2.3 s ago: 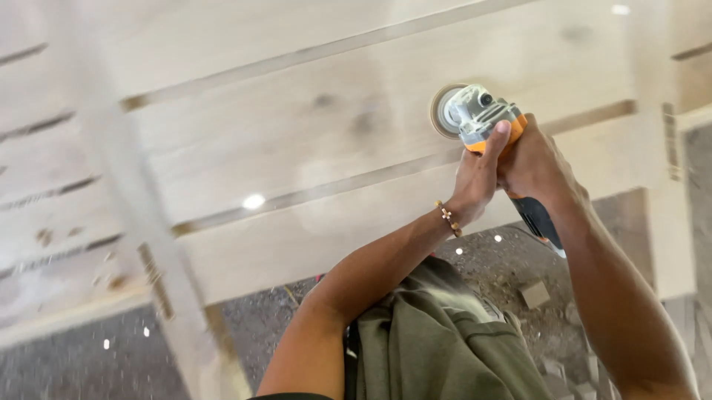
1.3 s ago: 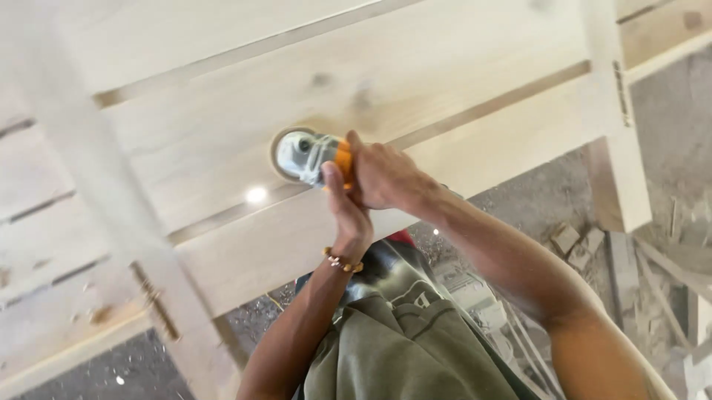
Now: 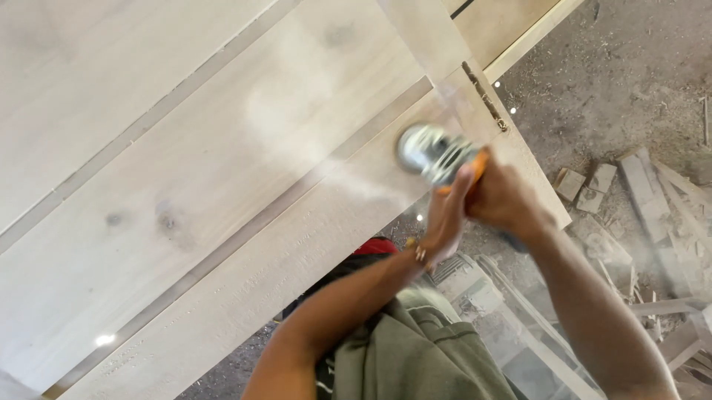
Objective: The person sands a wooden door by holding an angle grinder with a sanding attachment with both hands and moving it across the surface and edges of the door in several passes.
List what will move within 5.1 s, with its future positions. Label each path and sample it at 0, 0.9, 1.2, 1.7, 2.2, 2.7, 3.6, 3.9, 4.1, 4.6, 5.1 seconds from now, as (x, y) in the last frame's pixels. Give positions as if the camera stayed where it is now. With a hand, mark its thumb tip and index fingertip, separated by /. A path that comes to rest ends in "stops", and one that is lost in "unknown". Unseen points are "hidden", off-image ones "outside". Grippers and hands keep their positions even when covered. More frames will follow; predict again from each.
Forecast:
orange and grey angle grinder: (458, 170) (484, 122) (493, 99) (470, 154) (505, 99) (503, 152) (526, 141) (484, 138) (480, 126) (481, 146) (343, 242)
left hand: (464, 175)/(479, 173) (494, 118)/(490, 106) (508, 90)/(507, 81) (478, 152)/(485, 141) (517, 87)/(510, 86) (523, 146)/(529, 147) (537, 139)/(538, 140) (492, 133)/(501, 128) (488, 122)/(497, 124) (487, 151)/(498, 146) (334, 255)/(355, 228)
right hand: (456, 191)/(471, 164) (486, 143)/(499, 113) (487, 122)/(492, 95) (479, 181)/(493, 148) (495, 124)/(522, 97) (500, 164)/(508, 147) (520, 161)/(542, 145) (476, 163)/(489, 143) (473, 150)/(496, 126) (467, 172)/(474, 151) (352, 259)/(359, 230)

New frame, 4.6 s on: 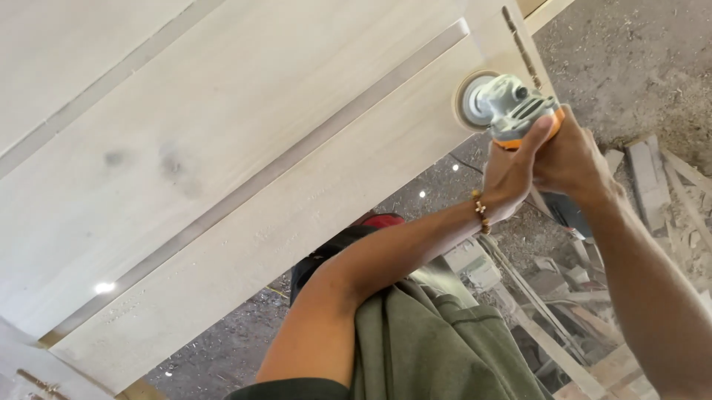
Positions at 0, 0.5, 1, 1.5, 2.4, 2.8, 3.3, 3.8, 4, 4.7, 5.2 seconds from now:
orange and grey angle grinder: (527, 126) (373, 213) (465, 157) (462, 149) (471, 145) (489, 146) (521, 95) (460, 162) (410, 205) (348, 218) (328, 251)
left hand: (538, 130)/(540, 129) (367, 223)/(385, 200) (468, 162)/(480, 146) (472, 155)/(492, 155) (475, 149)/(490, 138) (493, 152)/(507, 148) (530, 86)/(533, 86) (465, 167)/(474, 148) (407, 211)/(417, 186) (348, 223)/(368, 207) (323, 264)/(334, 232)
right hand: (509, 151)/(519, 130) (380, 230)/(390, 201) (468, 180)/(486, 152) (449, 177)/(461, 143) (473, 167)/(495, 138) (480, 156)/(483, 145) (507, 125)/(518, 84) (452, 196)/(484, 155) (408, 232)/(417, 194) (335, 250)/(340, 235) (341, 266)/(347, 247)

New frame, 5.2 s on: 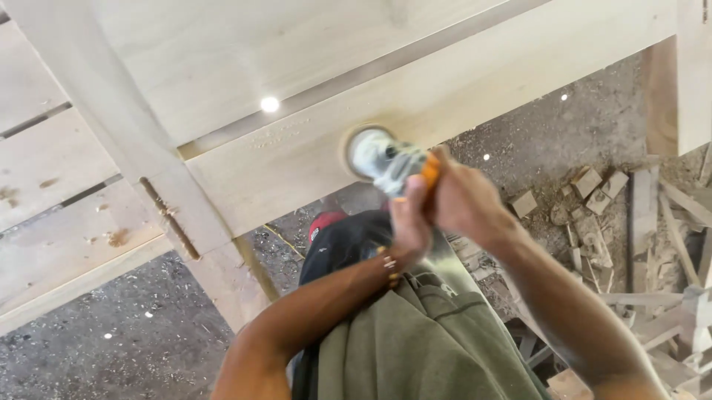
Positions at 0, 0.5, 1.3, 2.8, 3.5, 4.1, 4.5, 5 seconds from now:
orange and grey angle grinder: (412, 174) (548, 122) (428, 147) (368, 150) (543, 108) (310, 204) (324, 217) (260, 209)
left hand: (416, 181)/(420, 158) (572, 118)/(559, 111) (428, 150)/(441, 143) (363, 158)/(382, 133) (570, 96)/(568, 89) (286, 225)/(313, 178) (311, 234)/(339, 197) (238, 233)/(277, 189)
right hand: (421, 193)/(428, 176) (539, 142)/(556, 118) (422, 169)/(432, 158) (382, 175)/(391, 143) (520, 133)/(528, 112) (323, 232)/(325, 189) (329, 237)/(345, 202) (273, 231)/(287, 191)

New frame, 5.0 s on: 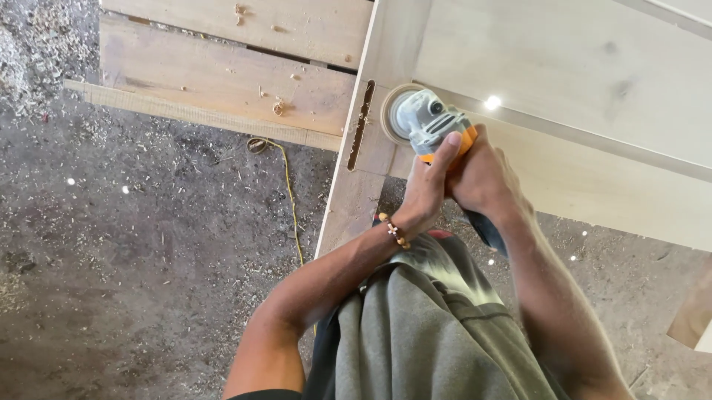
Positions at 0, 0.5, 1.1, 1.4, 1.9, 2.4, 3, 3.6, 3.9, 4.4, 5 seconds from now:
orange and grey angle grinder: (447, 142) (439, 167) (450, 146) (452, 152) (459, 124) (455, 142) (446, 153) (493, 196) (472, 186) (516, 187) (502, 173)
left hand: (452, 144)/(464, 138) (447, 167)/(455, 152) (454, 152)/(463, 141) (455, 158)/(467, 146) (458, 129)/(473, 118) (461, 149)/(469, 137) (451, 158)/(465, 150) (500, 199)/(498, 187) (486, 189)/(492, 178) (534, 190)/(518, 181) (520, 175)/(515, 168)
right hand: (439, 166)/(468, 145) (441, 197)/(458, 160) (446, 173)/(473, 143) (448, 182)/(474, 149) (457, 154)/(483, 121) (456, 170)/(473, 133) (450, 189)/(469, 148) (480, 216)/(503, 200) (471, 207)/(483, 197) (506, 197)/(511, 182) (490, 192)/(495, 185)

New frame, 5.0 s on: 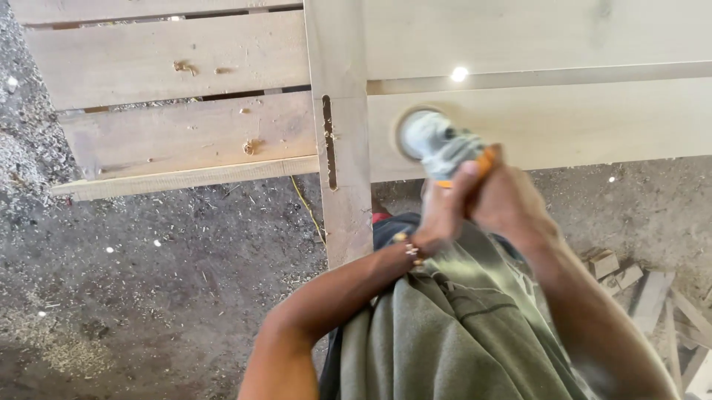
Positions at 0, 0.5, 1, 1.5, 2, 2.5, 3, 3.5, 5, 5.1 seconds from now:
orange and grey angle grinder: (461, 162) (426, 153) (409, 145) (537, 142) (378, 141) (581, 148) outside (646, 147) outside outside
left hand: (470, 166)/(475, 151) (429, 152)/(450, 152) (423, 146)/(440, 144) (546, 135)/(539, 140) (373, 141)/(396, 131) (603, 144)/(593, 148) outside/(693, 129) (670, 143)/(636, 145) (629, 189)/(593, 202) (632, 195)/(612, 210)
right hand: (454, 185)/(461, 173) (427, 175)/(451, 154) (415, 174)/(435, 154) (518, 162)/(557, 148) (393, 172)/(406, 138) (575, 177)/(599, 158) (696, 144)/(702, 126) (637, 154)/(637, 145) outside outside

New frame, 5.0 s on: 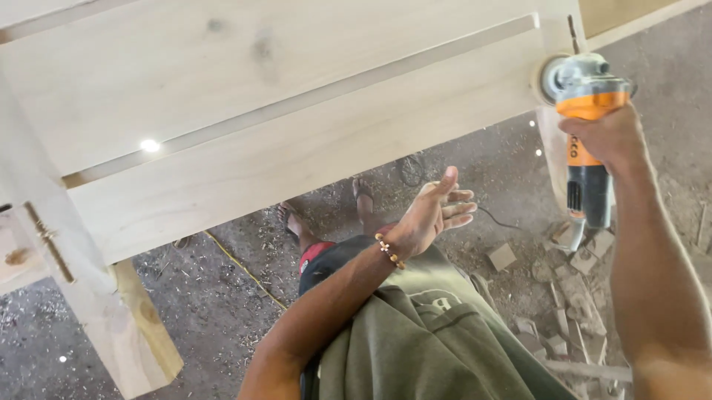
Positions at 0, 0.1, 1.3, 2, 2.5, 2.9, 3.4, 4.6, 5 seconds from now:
orange and grey angle grinder: (591, 122) (561, 135) (122, 266) (132, 293) (127, 271) (140, 285) (123, 296) (167, 395) outside
left hand: (448, 170)/(449, 183) (452, 174)/(467, 185) (117, 273)/(152, 232) (121, 300)/(147, 262) (110, 288)/(146, 242) (118, 294)/(150, 251) (114, 307)/(148, 261) outside/(176, 372) outside/(184, 377)
right hand: (559, 128)/(574, 111) (535, 138)/(546, 119) (128, 310)/(125, 278) (140, 321)/(132, 278) (143, 305)/(140, 257) (151, 303)/(137, 262) (130, 328)/(124, 285) outside/(161, 378) outside/(169, 380)

